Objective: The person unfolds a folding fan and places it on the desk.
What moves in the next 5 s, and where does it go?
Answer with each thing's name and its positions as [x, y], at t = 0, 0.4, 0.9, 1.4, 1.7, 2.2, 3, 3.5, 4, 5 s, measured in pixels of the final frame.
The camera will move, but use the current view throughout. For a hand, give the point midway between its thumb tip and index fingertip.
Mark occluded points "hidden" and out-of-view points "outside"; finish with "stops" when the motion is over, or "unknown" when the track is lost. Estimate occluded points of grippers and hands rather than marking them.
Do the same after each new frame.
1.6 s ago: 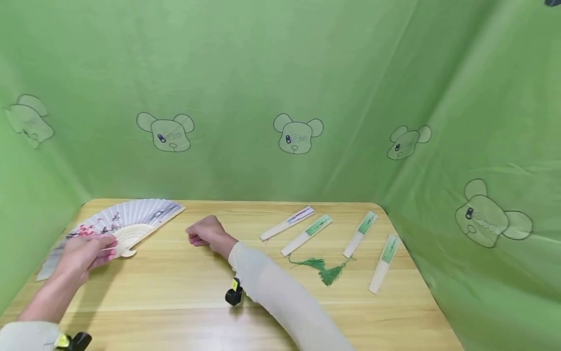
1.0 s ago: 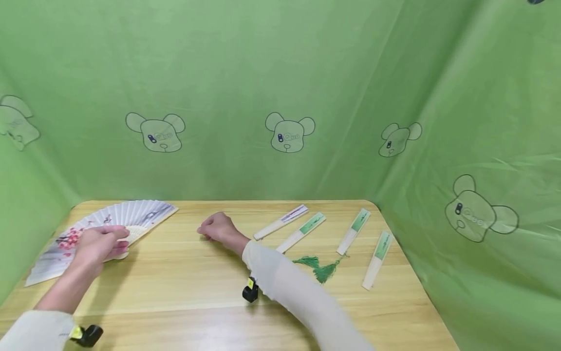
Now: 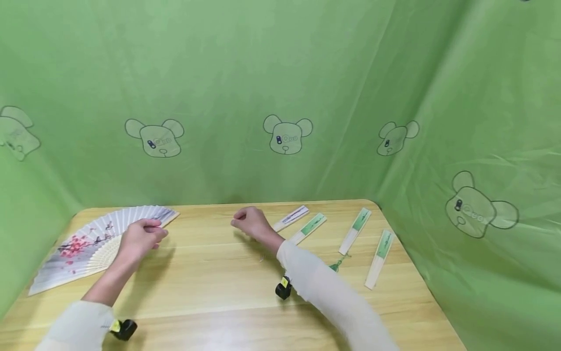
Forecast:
left hand: [180, 227] [195, 225] [217, 221] [239, 221] [251, 223] [266, 225] [277, 229] [281, 235] [280, 238] [273, 246]
right hand: [247, 219] [264, 215] [282, 212] [296, 208] [301, 211] [310, 209] [313, 208] [314, 207] [312, 208] [304, 206]

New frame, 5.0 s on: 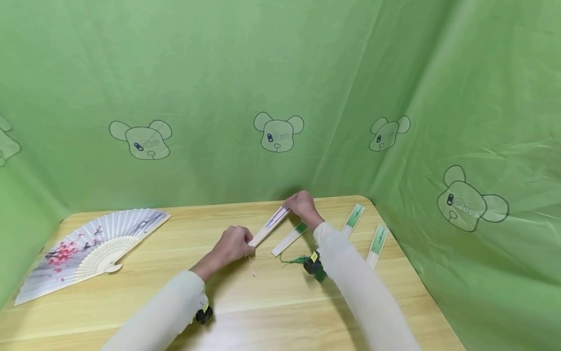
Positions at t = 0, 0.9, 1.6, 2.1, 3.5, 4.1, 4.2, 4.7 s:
white folding fan with pink blossoms: [270, 225] [258, 224] [251, 224] [249, 226] [240, 240] stops
left hand: [267, 245] [259, 247] [256, 245] [256, 247] [252, 247] stops
right hand: [298, 205] [285, 204] [269, 219] [266, 226] [258, 242] stops

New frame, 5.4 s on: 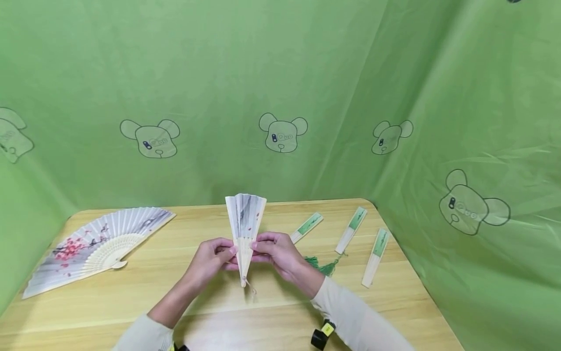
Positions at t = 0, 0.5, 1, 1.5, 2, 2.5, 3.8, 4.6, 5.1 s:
left hand: [252, 247] [253, 248] [251, 251] [249, 255] [247, 261] [246, 263] [240, 263] [237, 260] [234, 259]
right hand: [266, 243] [266, 243] [265, 245] [266, 251] [266, 255] [268, 256] [276, 257] [279, 254] [280, 253]

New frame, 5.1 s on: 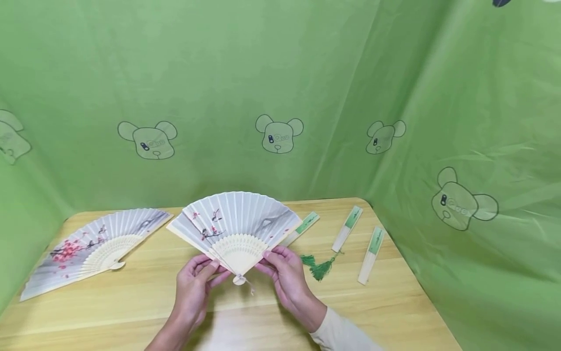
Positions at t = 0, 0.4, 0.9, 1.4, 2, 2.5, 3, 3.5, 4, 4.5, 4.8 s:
white folding fan with pink blossoms: [238, 233] [235, 231] [235, 229] [235, 227] [234, 225] [234, 223] [234, 222] [228, 227] [222, 230] [217, 230] [216, 228]
left hand: [232, 258] [229, 258] [228, 257] [227, 254] [226, 253] [226, 252] [225, 250] [222, 254] [216, 257] [213, 252] [211, 250]
right hand: [278, 251] [278, 250] [279, 250] [280, 249] [281, 247] [283, 246] [282, 246] [276, 247] [268, 246] [263, 242] [262, 239]

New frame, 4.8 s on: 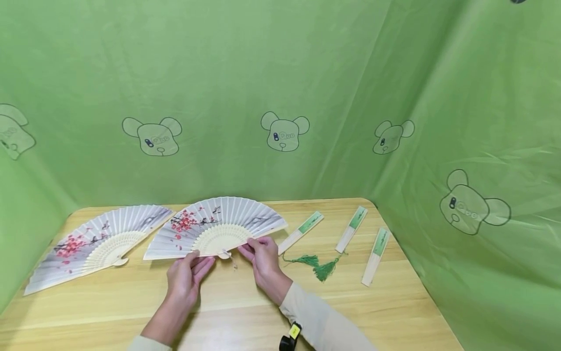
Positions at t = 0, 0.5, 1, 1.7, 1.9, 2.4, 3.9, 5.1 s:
white folding fan with pink blossoms: [219, 226] [219, 226] [214, 228] [208, 230] stops
left hand: [214, 249] [209, 252] [202, 254] [197, 256] [197, 256] [197, 256] [195, 259] [205, 251]
right hand: [265, 238] [265, 237] [259, 237] [251, 237] [251, 236] [250, 235] [248, 236] [258, 244]

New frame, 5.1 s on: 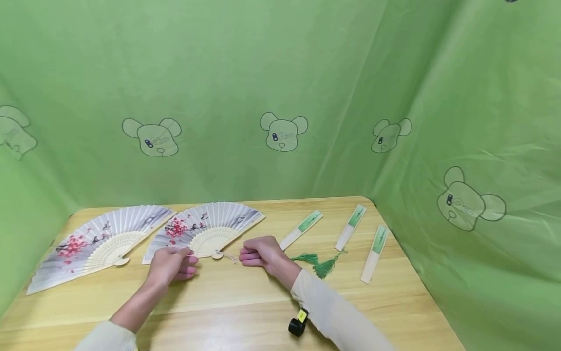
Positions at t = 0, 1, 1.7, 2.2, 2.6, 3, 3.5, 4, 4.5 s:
left hand: [206, 250] [249, 241] [276, 238] [289, 237] [295, 237] [297, 241] stops
right hand: [258, 243] [295, 229] [322, 221] [330, 217] [329, 216] stops

